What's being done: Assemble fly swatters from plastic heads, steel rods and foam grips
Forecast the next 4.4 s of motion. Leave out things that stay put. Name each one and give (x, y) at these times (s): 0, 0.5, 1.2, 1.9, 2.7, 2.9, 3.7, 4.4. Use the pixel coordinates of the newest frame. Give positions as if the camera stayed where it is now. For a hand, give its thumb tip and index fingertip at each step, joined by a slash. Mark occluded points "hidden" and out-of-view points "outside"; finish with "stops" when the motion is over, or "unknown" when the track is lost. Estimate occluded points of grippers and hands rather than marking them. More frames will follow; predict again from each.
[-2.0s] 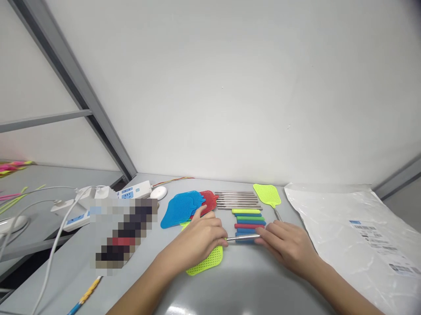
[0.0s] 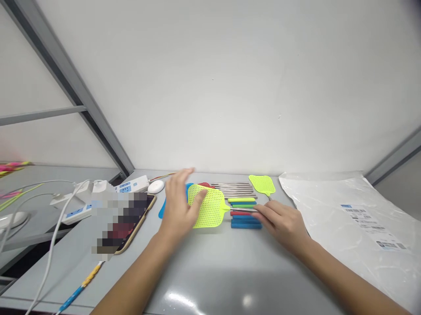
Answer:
lime green swatter head: (207, 207) (211, 203) (210, 201) (175, 229) (165, 229) (167, 227) (183, 218) (188, 210)
telescopic steel rod: (247, 210) (249, 208) (247, 206) (238, 214) (234, 210) (233, 208) (238, 219) (237, 215)
lime green foam grip: (242, 200) (242, 200) (242, 200) (243, 201) (266, 196) (271, 204) (256, 223) (260, 218)
left hand: (205, 191)/(196, 170) (211, 191)/(214, 189) (211, 190)/(214, 189) (227, 220)/(221, 225) (223, 216)/(215, 222) (222, 214)/(214, 220) (230, 219)/(230, 223) (229, 214)/(222, 217)
right hand: (257, 214)/(256, 210) (259, 213)/(259, 209) (258, 209)/(258, 205) (257, 202)/(250, 200) (269, 198)/(267, 195) (271, 206)/(269, 207) (263, 223)/(259, 221) (266, 221)/(263, 218)

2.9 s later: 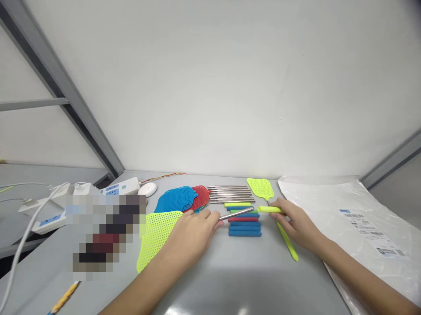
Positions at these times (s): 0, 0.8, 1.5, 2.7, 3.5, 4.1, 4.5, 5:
lime green swatter head: (158, 238) (177, 227) (183, 218) (186, 227) (185, 244) (190, 243) (194, 238) (165, 234)
telescopic steel rod: (233, 215) (238, 227) (236, 223) (240, 229) (245, 248) (242, 256) (240, 261) (249, 242)
lime green foam grip: (271, 209) (258, 229) (263, 225) (262, 229) (271, 248) (274, 262) (294, 284) (322, 258)
left hand: (220, 222)/(212, 228) (230, 228)/(229, 231) (228, 222)/(220, 225) (234, 228)/(232, 234) (242, 255)/(239, 252) (218, 255)/(231, 251) (218, 256)/(228, 252) (217, 241)/(222, 240)
right hand: (273, 213)/(271, 214) (264, 232)/(260, 229) (268, 229)/(264, 225) (264, 232)/(262, 233) (274, 252)/(266, 246) (276, 270)/(268, 259) (245, 263)/(245, 262) (260, 245)/(263, 245)

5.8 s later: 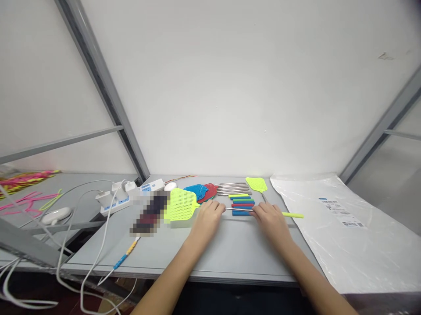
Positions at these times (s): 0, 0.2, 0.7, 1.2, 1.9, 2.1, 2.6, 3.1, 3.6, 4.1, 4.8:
lime green swatter head: (181, 205) (177, 203) (161, 194) (150, 187) (139, 184) (139, 177) (135, 178) (154, 166) (145, 168) (167, 163) (162, 171)
telescopic steel rod: (239, 210) (237, 208) (234, 205) (233, 202) (221, 199) (218, 193) (216, 194) (229, 188) (223, 189) (241, 187) (249, 193)
lime green foam grip: (291, 215) (286, 215) (297, 216) (300, 216) (303, 214) (306, 208) (318, 211) (333, 212) (330, 209) (355, 218) (354, 217)
left hand: (222, 210)/(224, 213) (233, 211)/(233, 212) (223, 205)/(222, 204) (227, 200)/(228, 204) (226, 199)/(224, 203) (226, 196)/(223, 197) (229, 196)/(232, 200) (250, 194)/(248, 194) (237, 191)/(238, 194) (242, 189)/(239, 189) (229, 188)/(229, 189)
right hand: (251, 211)/(255, 215) (246, 210)/(250, 215) (257, 210)/(257, 210) (260, 208)/(262, 210) (263, 207)/(266, 210) (267, 203)/(268, 205) (277, 205)/(279, 207) (290, 203)/(290, 205) (294, 202)/(294, 202) (277, 198)/(276, 199) (276, 201)/(273, 199)

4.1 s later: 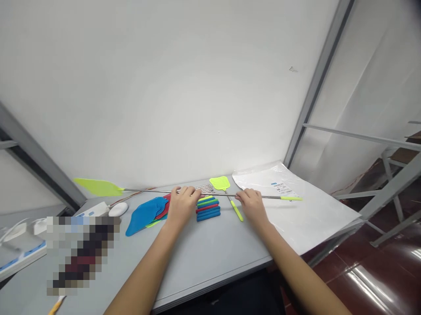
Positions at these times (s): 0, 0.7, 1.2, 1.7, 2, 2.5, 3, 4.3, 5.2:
lime green swatter head: (100, 186) (92, 200) (121, 195) (135, 199) (153, 208) (161, 195) (158, 202) (166, 208) (183, 208)
telescopic steel rod: (203, 193) (210, 198) (235, 199) (242, 198) (249, 201) (247, 199) (248, 200) (252, 201) (254, 202)
lime green foam grip: (291, 199) (289, 198) (305, 201) (308, 199) (310, 195) (305, 201) (302, 199) (306, 196) (303, 193)
left hand: (203, 196)/(201, 196) (188, 198)/(190, 198) (184, 196)/(184, 195) (175, 200)/(184, 198) (188, 205)/(192, 208) (172, 200)/(162, 183) (156, 193)/(152, 192) (201, 205)/(198, 208) (208, 214)/(203, 210)
right hand: (237, 196)/(236, 197) (235, 199)/(233, 198) (237, 199)/(238, 195) (240, 198)/(241, 197) (235, 201)/(235, 201) (238, 199)/(238, 198) (237, 200)/(237, 199) (233, 202)/(234, 200) (226, 207)/(228, 204)

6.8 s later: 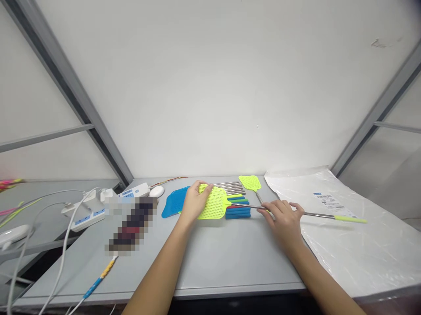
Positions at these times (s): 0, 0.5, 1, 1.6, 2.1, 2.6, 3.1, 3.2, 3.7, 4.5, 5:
lime green swatter head: (212, 202) (192, 199) (196, 200) (199, 201) (198, 196) (197, 199) (213, 209) (214, 207) (205, 201) (204, 199) (191, 198)
telescopic steel rod: (283, 210) (260, 207) (265, 207) (264, 208) (268, 206) (271, 207) (275, 212) (275, 211) (259, 210) (258, 210) (249, 206)
lime green foam grip: (351, 220) (327, 216) (336, 218) (334, 217) (339, 216) (346, 216) (333, 213) (332, 211) (310, 213) (307, 214) (297, 210)
left hand: (213, 185)/(210, 188) (194, 182)/(192, 184) (198, 183)/(195, 187) (203, 186)/(199, 181) (220, 200)/(222, 201) (221, 202)/(226, 207) (246, 213)/(248, 217) (245, 213)/(247, 215) (228, 208)/(230, 213) (230, 207)/(231, 211) (221, 202)/(219, 208)

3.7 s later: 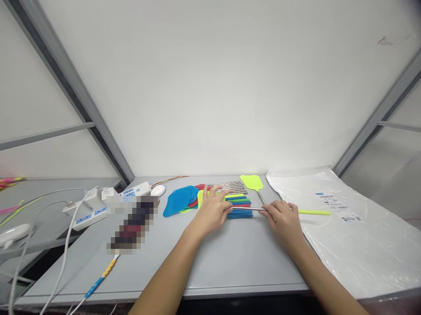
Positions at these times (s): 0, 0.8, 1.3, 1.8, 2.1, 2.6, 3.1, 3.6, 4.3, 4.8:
lime green swatter head: (207, 199) (206, 198) (193, 196) (213, 209) (216, 210) (198, 194) (210, 193) (213, 195) (231, 178) (250, 178)
telescopic steel rod: (262, 209) (261, 209) (251, 205) (257, 213) (256, 213) (234, 204) (241, 206) (240, 207) (256, 197) (261, 195)
lime green foam grip: (314, 213) (311, 213) (300, 210) (290, 213) (287, 212) (255, 208) (263, 214) (263, 216) (275, 212) (269, 210)
left hand: (230, 207)/(233, 212) (233, 206)/(233, 210) (223, 201)/(222, 207) (250, 213)/(249, 216) (254, 215)/(250, 215) (228, 201)/(226, 206) (225, 196)/(229, 188) (208, 184)/(208, 185) (207, 179)/(209, 176) (238, 205)/(242, 204)
right hand: (263, 209)/(263, 209) (263, 210)/(262, 208) (269, 207)/(267, 205) (260, 212)/(259, 211) (258, 212)/(256, 211) (262, 211)/(261, 210) (262, 216)/(263, 216) (263, 218)/(262, 215) (277, 218)/(272, 208) (273, 206)/(272, 200)

